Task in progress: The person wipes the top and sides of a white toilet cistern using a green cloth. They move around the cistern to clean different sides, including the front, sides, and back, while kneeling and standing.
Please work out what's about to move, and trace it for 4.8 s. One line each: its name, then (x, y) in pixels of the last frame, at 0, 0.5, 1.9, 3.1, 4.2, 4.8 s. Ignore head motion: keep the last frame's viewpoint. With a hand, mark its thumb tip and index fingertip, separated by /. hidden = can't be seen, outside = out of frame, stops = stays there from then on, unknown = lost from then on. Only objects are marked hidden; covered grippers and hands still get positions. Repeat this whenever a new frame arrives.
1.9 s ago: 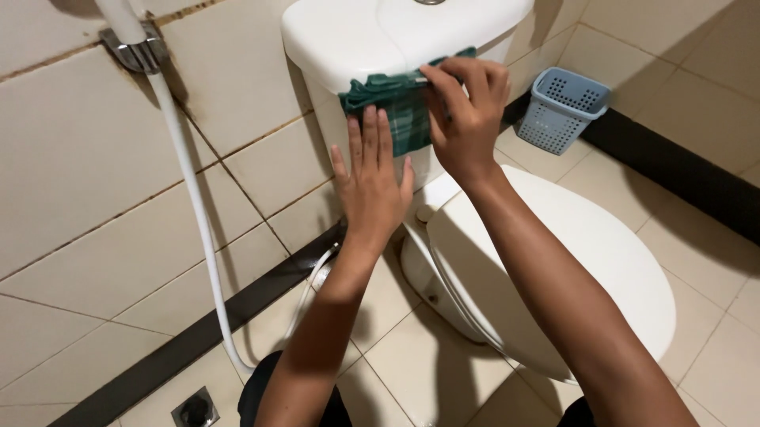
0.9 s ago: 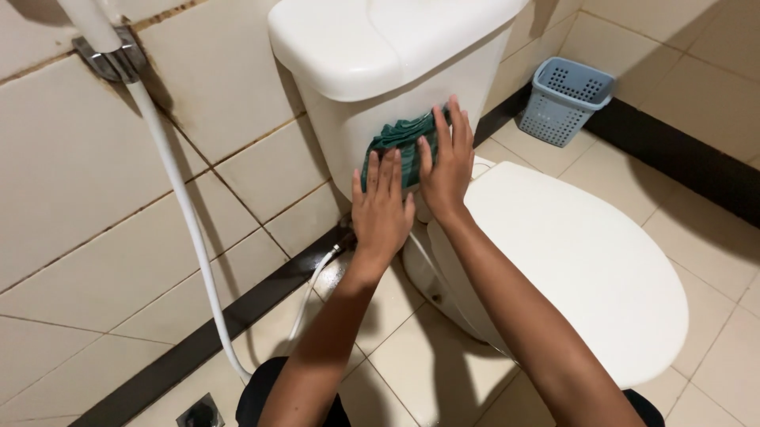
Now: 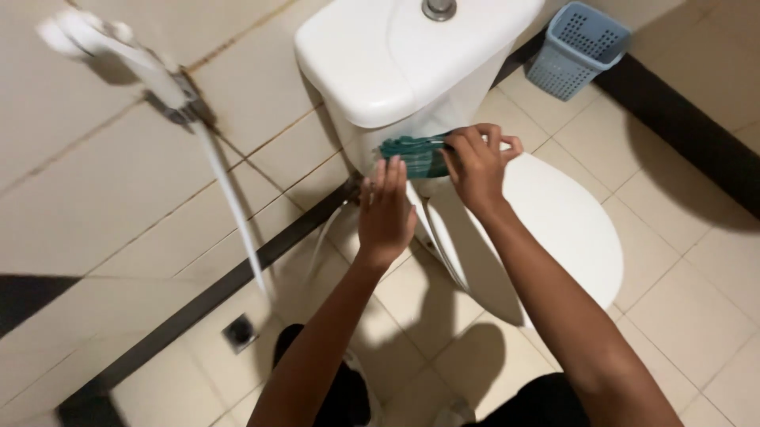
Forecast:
green plaid cloth: (418, 158) (510, 144) hidden hidden hidden outside
left hand: (412, 204)/(400, 164) (473, 197)/(450, 69) unknown
right hand: (443, 150)/(447, 143) (527, 148)/(538, 124) unknown

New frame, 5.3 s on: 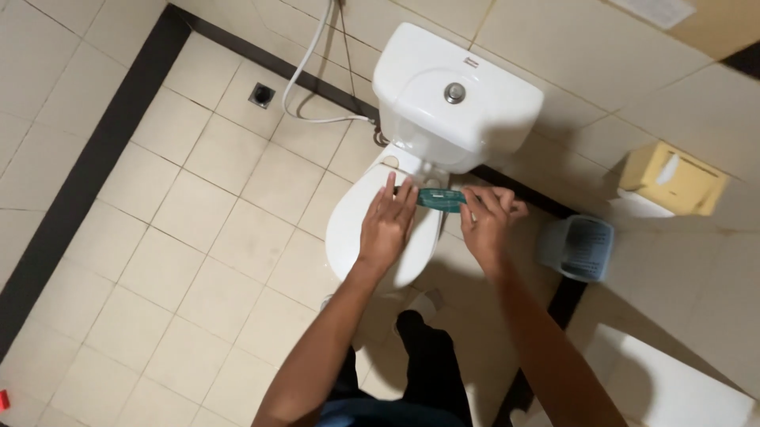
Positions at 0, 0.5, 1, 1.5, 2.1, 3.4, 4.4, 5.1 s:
green plaid cloth: (441, 200) (410, 144) (396, 135) (402, 134) (434, 145) (441, 145) (436, 155) (429, 155)
left hand: (410, 211)/(414, 189) (404, 179)/(404, 153) (394, 155)/(384, 132) (394, 149)/(394, 127) (413, 161)/(421, 146) (424, 161)/(429, 144) (417, 173)/(424, 154) (403, 164)/(417, 151)
right hand: (463, 207)/(462, 193) (434, 147)/(436, 141) (413, 138)/(409, 133) (404, 153)/(401, 148) (425, 153)/(444, 137) (438, 148)/(454, 138) (440, 163)/(450, 149) (431, 160)/(441, 149)

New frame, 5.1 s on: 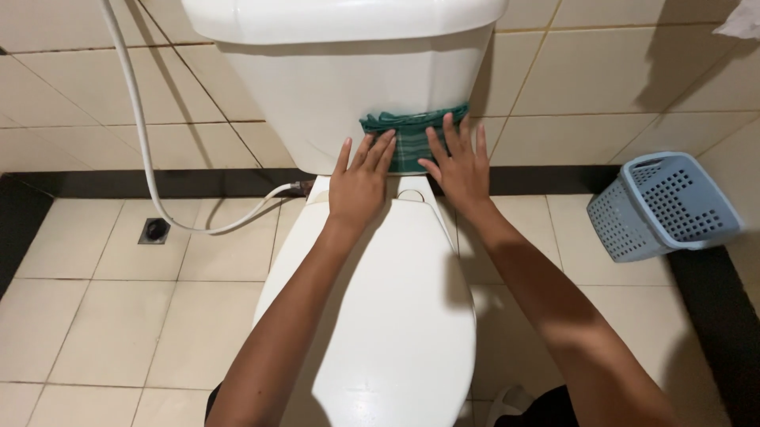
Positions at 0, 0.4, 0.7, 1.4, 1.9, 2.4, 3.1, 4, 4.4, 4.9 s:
green plaid cloth: (413, 141) (409, 151) (404, 146) (397, 141) (412, 110) (433, 80) (477, 55) (442, 140) (413, 134) (410, 94)
left hand: (377, 171)/(390, 137) (384, 191)/(390, 153) (370, 186)/(380, 144) (368, 185)/(373, 141) (391, 160)/(390, 110) (415, 136)/(414, 80) (460, 125)/(467, 76) (435, 179)/(427, 140) (397, 170)/(385, 127) (399, 134)/(379, 83)
right hand: (421, 162)/(429, 124) (417, 179)/(425, 138) (407, 174)/(419, 133) (402, 168)/(411, 127) (413, 146)/(433, 91) (429, 125)/(454, 68) (458, 97)/(504, 35) (440, 169)/(464, 124) (432, 171)/(430, 131) (423, 137)/(433, 81)

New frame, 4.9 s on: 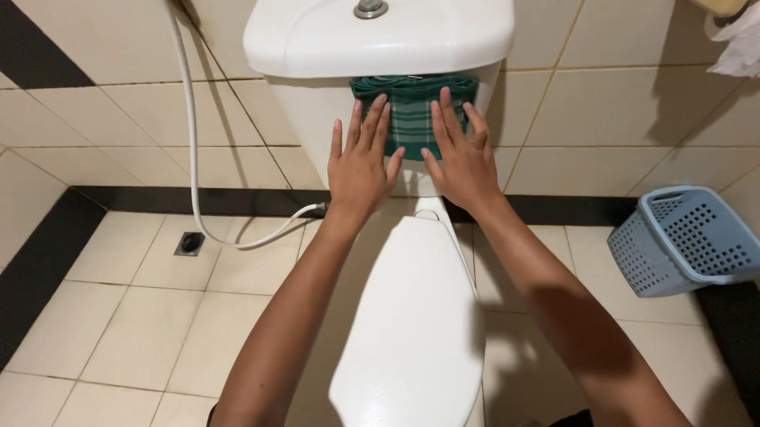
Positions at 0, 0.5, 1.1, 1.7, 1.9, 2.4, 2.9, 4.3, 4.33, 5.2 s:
green plaid cloth: (412, 115) (417, 170) (418, 172) (427, 167) (427, 129) (427, 92) (421, 86) (450, 73) (452, 75) (416, 108)
left hand: (402, 150)/(385, 105) (394, 200)/(394, 167) (396, 200)/(394, 170) (416, 201)/(413, 162) (416, 174)/(413, 123) (424, 131)/(412, 70) (400, 126)/(409, 65) (435, 99)/(441, 45) (436, 101)/(442, 48) (395, 134)/(400, 87)
right hand: (424, 154)/(432, 104) (448, 191)/(435, 161) (439, 167)/(440, 145) (443, 154)/(443, 143) (447, 117)/(449, 106) (451, 66)/(455, 56) (428, 100)/(426, 71) (442, 99)/(475, 47) (442, 101)/(475, 50) (413, 134)/(432, 86)

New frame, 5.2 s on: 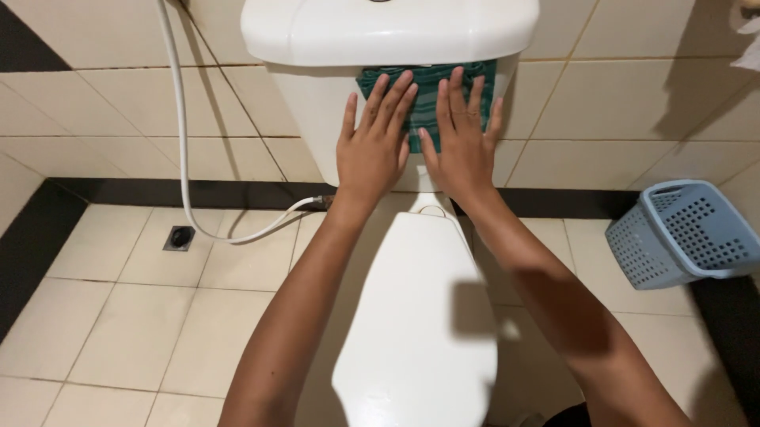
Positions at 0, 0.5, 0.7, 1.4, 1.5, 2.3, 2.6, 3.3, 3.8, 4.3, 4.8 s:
green plaid cloth: (426, 104) (432, 134) (432, 153) (423, 154) (413, 138) (415, 154) (422, 157) (421, 109) (355, 116) (311, 147) (344, 164)
left hand: (404, 132)/(412, 82) (413, 175)/(419, 126) (414, 190)/(420, 146) (406, 187)/(410, 143) (392, 177)/(397, 127) (396, 194)/(396, 151) (405, 200)/(404, 157) (413, 143)/(401, 93) (343, 150)/(329, 103) (302, 177)/(285, 138) (333, 199)/(322, 162)
right hand: (421, 132)/(443, 81) (430, 158)/(447, 120) (434, 177)/(447, 140) (419, 185)/(437, 140) (410, 173)/(427, 124) (418, 184)/(428, 143) (431, 189)/(435, 148) (407, 148)/(443, 95) (356, 160)/(374, 103) (366, 161)/(317, 142) (380, 182)/(355, 158)

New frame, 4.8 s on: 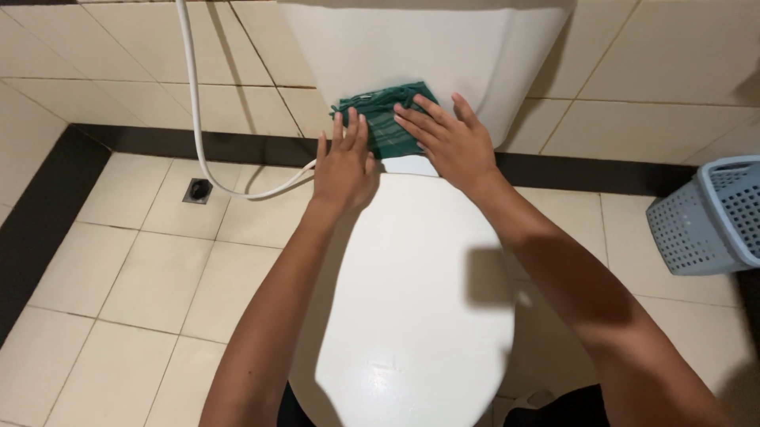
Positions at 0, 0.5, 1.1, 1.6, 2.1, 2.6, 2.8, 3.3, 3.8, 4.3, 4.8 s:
green plaid cloth: (385, 119) (452, 109) (492, 52) (478, 125) (509, 58) (499, 102) (489, 127) (527, 49) (509, 116) (489, 123) (431, 64)
left hand: (369, 157)/(360, 116) (434, 154)/(430, 103) (466, 103)/(477, 37) (462, 161)/(465, 117) (495, 114)/(497, 49) (483, 150)/(488, 95) (476, 169)/(475, 123) (520, 95)/(518, 30) (496, 158)/(500, 114) (477, 161)/(478, 115) (413, 95)/(405, 40)
right hand: (422, 141)/(397, 112) (486, 125)/(470, 98) (509, 87)/(518, 42) (486, 159)/(496, 119) (502, 95)/(536, 42) (496, 132)/(527, 84) (491, 157)/(510, 114) (519, 79)/(563, 21) (493, 145)/(529, 103) (491, 159)/(509, 121) (445, 100)/(453, 56)

